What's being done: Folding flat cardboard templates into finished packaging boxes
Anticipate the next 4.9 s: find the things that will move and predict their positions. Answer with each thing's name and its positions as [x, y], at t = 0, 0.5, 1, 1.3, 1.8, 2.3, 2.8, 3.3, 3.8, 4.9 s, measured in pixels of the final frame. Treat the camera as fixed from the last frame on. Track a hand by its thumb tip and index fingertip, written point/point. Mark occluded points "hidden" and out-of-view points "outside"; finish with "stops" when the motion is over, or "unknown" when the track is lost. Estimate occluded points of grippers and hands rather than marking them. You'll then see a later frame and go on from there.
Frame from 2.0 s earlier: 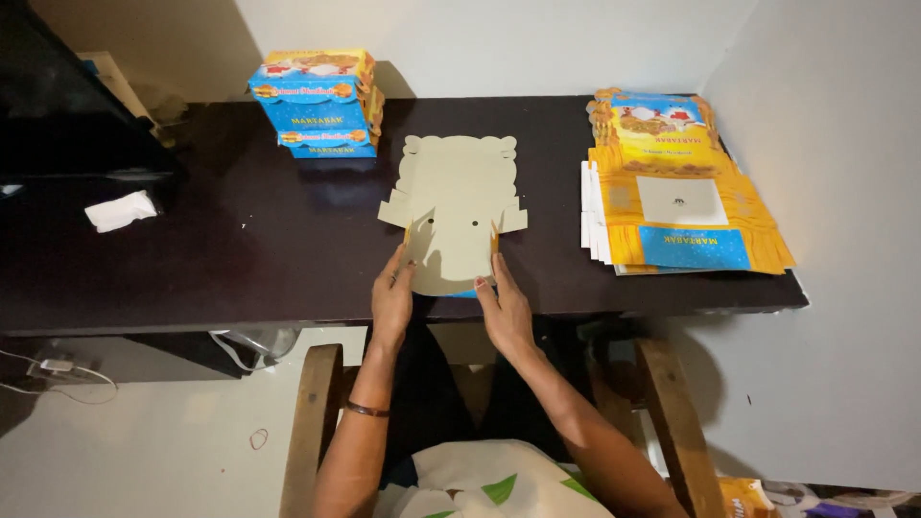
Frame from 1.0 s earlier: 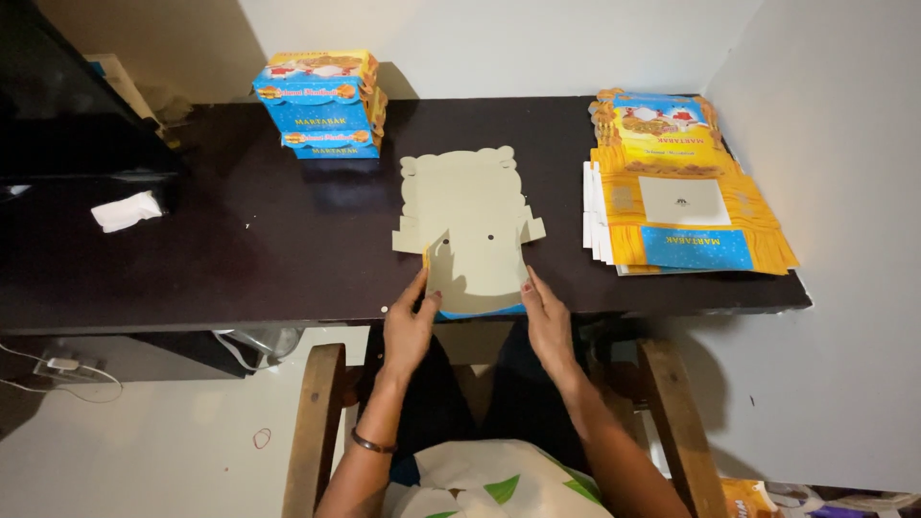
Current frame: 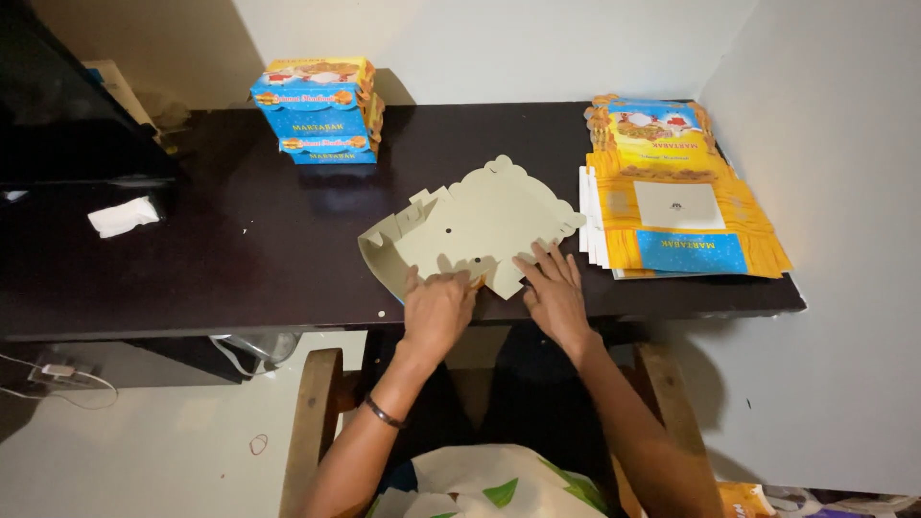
yellow and blue cardboard box with cream interior: [468, 239] [470, 240] [473, 231] [469, 228] [464, 225] [430, 237] [435, 235] [435, 233] [442, 232] [451, 230]
left hand: [474, 295]/[467, 280] [464, 298]/[473, 292] [467, 303]/[480, 299] [465, 299]/[471, 299] [467, 300]/[465, 307] [466, 289]/[475, 285] [468, 279]/[465, 290] [466, 280]/[467, 281] [468, 274]/[467, 277] [473, 272]/[472, 270]
right hand: [530, 288]/[516, 259] [504, 270]/[505, 264] [489, 267]/[499, 277] [482, 277]/[491, 285] [536, 265]/[556, 243] [485, 276]/[478, 242] [475, 284]/[501, 247] [478, 290]/[481, 292] [482, 300]/[488, 301] [479, 286]/[484, 293]

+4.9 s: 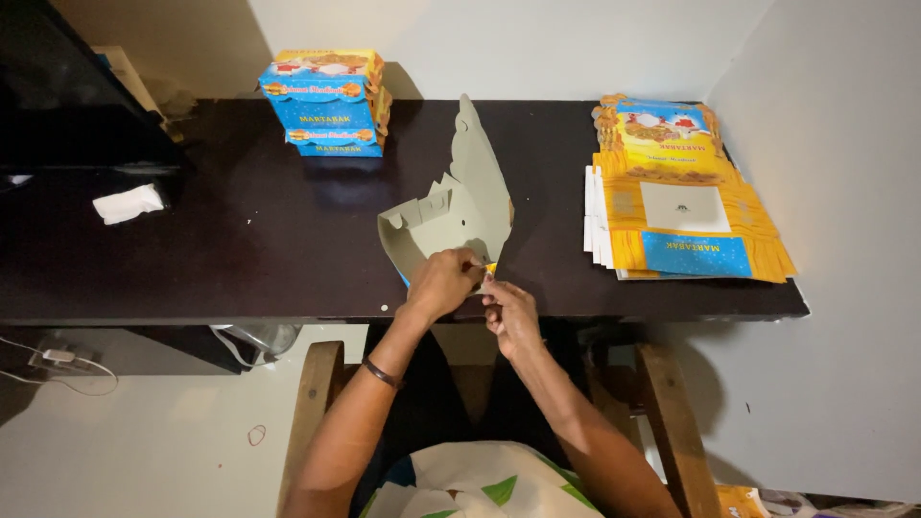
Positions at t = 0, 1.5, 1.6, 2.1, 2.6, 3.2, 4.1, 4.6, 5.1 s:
left hand: [477, 267]/[476, 265] [475, 266]/[482, 267] [477, 267]/[484, 266] [478, 268]/[490, 267] [484, 276]/[489, 271] [483, 279]/[483, 276] [491, 300]/[489, 278] [483, 292]/[487, 277] [484, 291]/[490, 280]

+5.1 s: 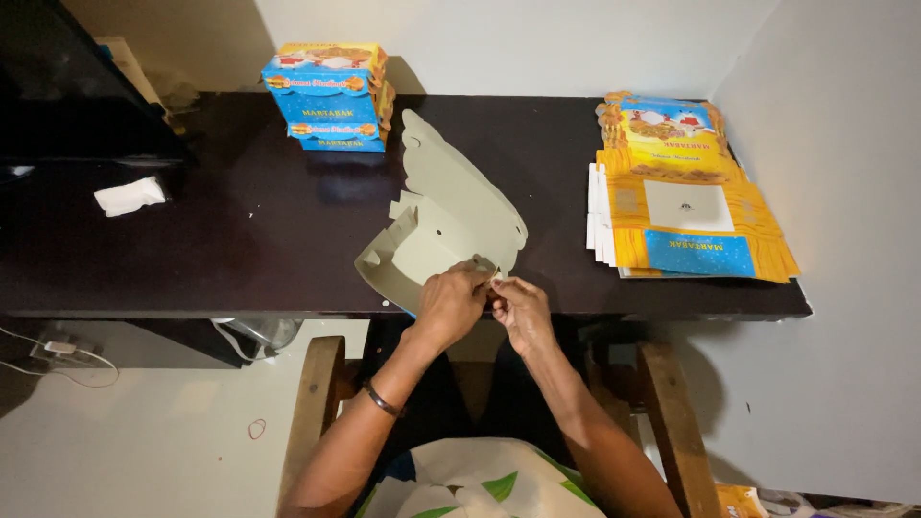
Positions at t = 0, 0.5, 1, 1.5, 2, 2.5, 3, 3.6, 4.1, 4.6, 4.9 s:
yellow and blue cardboard box with cream interior: [450, 233] [449, 235] [456, 235] [457, 233] [455, 234] [455, 234] [457, 239] [470, 241] [491, 235] stops
left hand: [486, 288]/[492, 277] [495, 295]/[500, 266] [496, 302]/[506, 270] [491, 281]/[488, 271] [491, 289]/[492, 285] [491, 286]/[486, 283] [393, 238]/[386, 222] [387, 275]/[391, 261] [459, 317]/[469, 311] [412, 286]/[416, 272] [423, 284]/[424, 268]
right hand: [490, 284]/[495, 285] [492, 283]/[495, 284] [495, 286]/[498, 286] [513, 282]/[509, 284] [526, 283]/[520, 279] [524, 289]/[518, 285] [525, 307]/[518, 298] [535, 307]/[533, 287] [594, 283]/[604, 259] [504, 274]/[504, 251] [455, 283]/[459, 254]

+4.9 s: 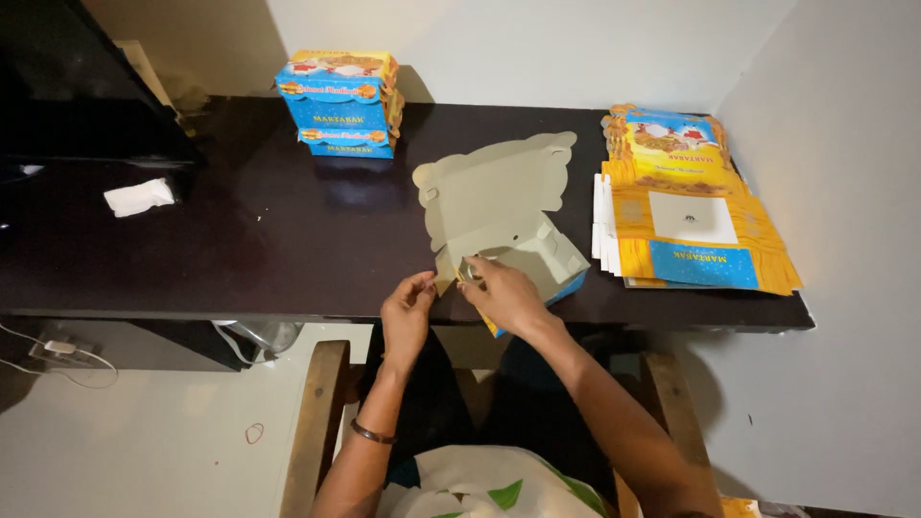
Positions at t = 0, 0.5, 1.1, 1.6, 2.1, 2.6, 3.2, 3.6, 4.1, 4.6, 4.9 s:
yellow and blue cardboard box with cream interior: [499, 237] [498, 239] [503, 243] [501, 243] [516, 242] [524, 243] [533, 247] [533, 247] [527, 245] [541, 247] [544, 247]
left hand: [430, 289]/[431, 273] [432, 294]/[450, 281] [460, 300]/[456, 296] [460, 299]/[455, 296] [488, 294]/[487, 274] [481, 308]/[497, 288] [483, 302]/[485, 285] [506, 311]/[495, 325] [495, 306]/[493, 316] [489, 313]/[489, 318] [493, 316]/[490, 318]
right hand: [463, 287]/[467, 260] [480, 294]/[467, 281] [511, 309]/[490, 302] [525, 324]/[502, 316] [524, 320]/[502, 308] [514, 301]/[505, 294] [501, 295]/[501, 295] [506, 296]/[504, 299] [471, 283]/[486, 280] [503, 291]/[505, 297] [505, 295]/[503, 297]

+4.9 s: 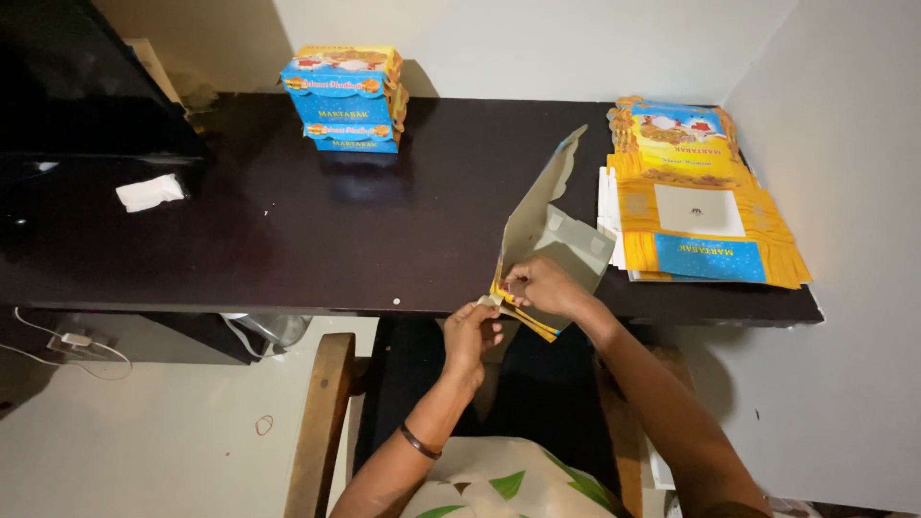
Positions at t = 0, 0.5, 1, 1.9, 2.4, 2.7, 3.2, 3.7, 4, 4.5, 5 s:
yellow and blue cardboard box with cream interior: [548, 242] [545, 241] [547, 243] [544, 243] [544, 244] [547, 246] [553, 251] [554, 255] [558, 259] stops
right hand: [510, 289]/[507, 291] [504, 292]/[503, 294] [506, 291]/[506, 296] [506, 292]/[505, 296] [507, 294]/[506, 298] [505, 294]/[503, 300] [505, 302]/[504, 297] [502, 304]/[504, 301] [508, 305]/[522, 311] [506, 308]/[508, 307] [499, 302]/[510, 308]

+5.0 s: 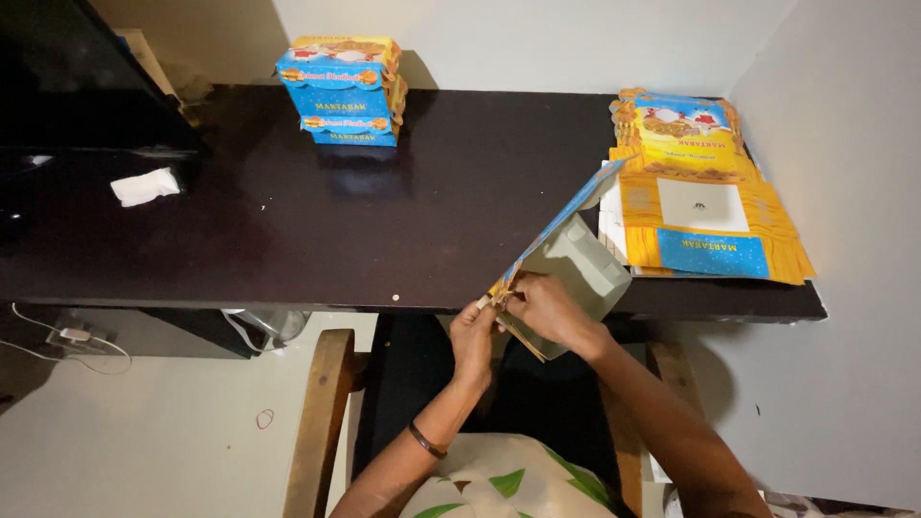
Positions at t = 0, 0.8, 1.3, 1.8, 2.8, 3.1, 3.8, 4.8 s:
right hand: [500, 299]/[511, 304] [507, 293]/[503, 294] [500, 300]/[506, 304] [507, 299]/[498, 303] [504, 295]/[495, 298] [506, 293]/[496, 293] [506, 293]/[496, 297] [492, 291]/[497, 289]

